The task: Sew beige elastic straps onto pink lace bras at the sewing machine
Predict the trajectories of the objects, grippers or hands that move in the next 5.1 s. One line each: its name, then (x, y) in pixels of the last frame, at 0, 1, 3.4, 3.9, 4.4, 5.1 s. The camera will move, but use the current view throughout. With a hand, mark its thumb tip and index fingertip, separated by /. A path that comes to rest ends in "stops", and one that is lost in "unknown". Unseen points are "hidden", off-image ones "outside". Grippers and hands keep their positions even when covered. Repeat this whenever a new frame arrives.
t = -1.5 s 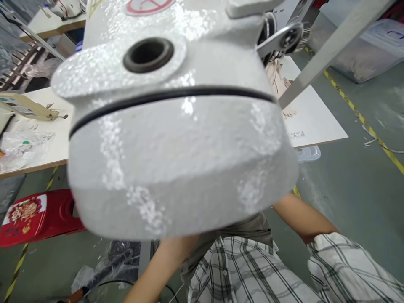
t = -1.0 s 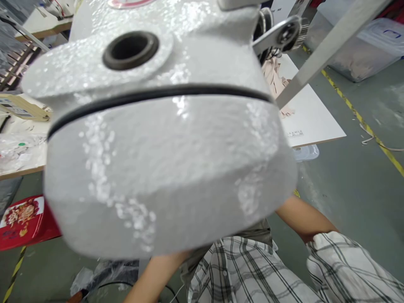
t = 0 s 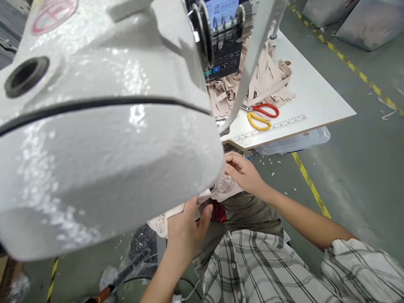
pink lace bra: (211, 194) (204, 194) (246, 174) (219, 180) (230, 173) (230, 173)
pink lace bra: (160, 224) (160, 224) (160, 224) (161, 221) (185, 241) (268, 222)
left hand: (206, 205)/(200, 185) (232, 220)/(216, 200) (193, 200)/(191, 186) (179, 211)/(178, 202) (186, 241)/(186, 255) (241, 207)/(236, 219)
right hand: (222, 164)/(219, 167) (219, 194)/(220, 187) unknown

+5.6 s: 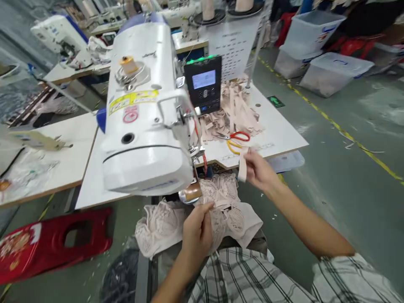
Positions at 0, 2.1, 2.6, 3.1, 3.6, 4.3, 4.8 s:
pink lace bra: (227, 223) (190, 226) (195, 219) (202, 208) (200, 208) (201, 203) (202, 203)
left hand: (210, 215)/(216, 205) (187, 198)/(194, 194) (188, 197)/(195, 192) (188, 201)/(194, 195) (182, 202)/(189, 197) (187, 205)/(182, 198) (200, 206)/(197, 192)

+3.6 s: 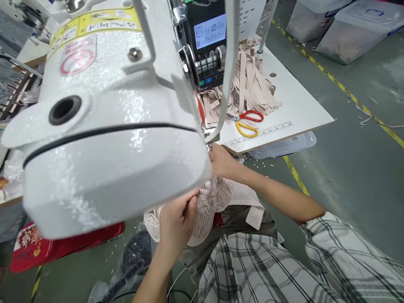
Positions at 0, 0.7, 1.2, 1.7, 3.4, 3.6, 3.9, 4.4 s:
pink lace bra: (213, 204) (215, 199) (218, 198) (223, 194) (223, 201) (225, 201) (233, 203) (227, 195)
left hand: (191, 197)/(199, 191) (198, 201)/(191, 193) (212, 200)/(209, 185) (206, 200)/(203, 185) (209, 199)/(206, 181) (209, 199)/(207, 180) (210, 200)/(206, 179) (207, 201)/(205, 183)

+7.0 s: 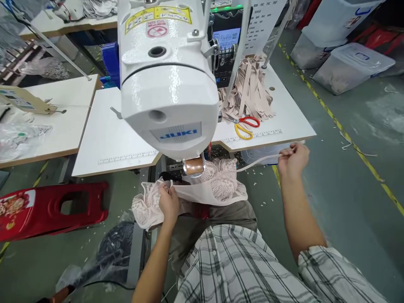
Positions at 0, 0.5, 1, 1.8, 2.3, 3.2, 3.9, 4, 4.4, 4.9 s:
pink lace bra: (213, 189) (210, 186) (210, 190) (214, 183) (222, 183) (227, 182) (209, 186) (208, 186) (210, 192) (207, 193)
beige elastic strap: (259, 162) (207, 193) (207, 195) (216, 181) (220, 181) (225, 178) (198, 190) (198, 189) (208, 181) (208, 185)
left hand: (172, 188)/(169, 184) (206, 199)/(206, 191) (204, 197)/(203, 208) (199, 204)/(205, 204) (202, 196)/(199, 199) (197, 191)/(198, 194) (194, 187)/(198, 186) (193, 187)/(197, 185) (198, 191)/(201, 191) (199, 190)/(202, 190)
right hand: (291, 137)/(291, 149) (210, 197)/(209, 194) (208, 200)/(209, 203) (209, 212)/(207, 216) (205, 204)/(206, 211) (203, 201)/(198, 204) (201, 193)/(196, 196) (201, 191)/(197, 192) (204, 181)/(204, 187) (206, 190)/(203, 194)

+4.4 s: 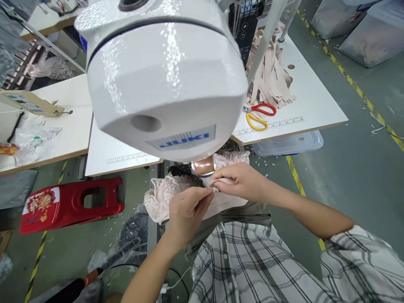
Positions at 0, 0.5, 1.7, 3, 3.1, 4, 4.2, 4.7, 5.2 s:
pink lace bra: (222, 195) (220, 195) (218, 182) (230, 178) (232, 179) (230, 176) (229, 177) (224, 189) (201, 207)
beige elastic strap: (220, 183) (220, 187) (214, 169) hidden hidden hidden hidden (212, 171) (180, 189)
left hand: (209, 194)/(213, 193) (210, 193)/(213, 192) (191, 178)/(199, 168) (201, 174)/(205, 163) (201, 174)/(205, 163) (200, 175)/(205, 162) (198, 174)/(200, 163) (206, 188)/(209, 194) (178, 191)/(175, 198)
right hand: (215, 183)/(215, 188) (218, 192)/(215, 196) (207, 166)/(201, 164) unknown

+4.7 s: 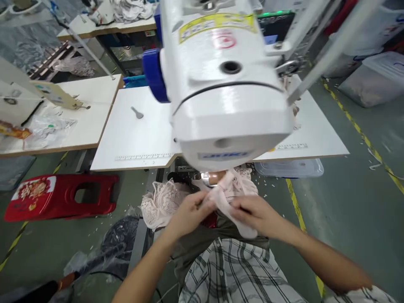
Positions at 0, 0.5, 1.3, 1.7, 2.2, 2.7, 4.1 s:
pink lace bra: (234, 202) (205, 217) (224, 215) (236, 214) (229, 218) (219, 218) (230, 215)
beige elastic strap: (224, 183) (187, 195) (204, 193) (210, 194) (207, 198) stops
red and yellow handled scissors: (283, 125) (283, 125) (283, 125) (289, 133) (273, 198) (228, 220) (271, 141)
left hand: (218, 199)/(217, 205) (185, 197)/(180, 204) (202, 195)/(206, 201) (213, 197)/(208, 209) (209, 194)/(211, 201) (207, 197)/(209, 206) (200, 195)/(205, 191)
right hand: (230, 207)/(240, 217) (192, 191)/(194, 191) (205, 198)/(201, 198) (265, 141)/(263, 132) (267, 188)/(265, 178) (230, 214)/(225, 205) (265, 143)/(264, 137)

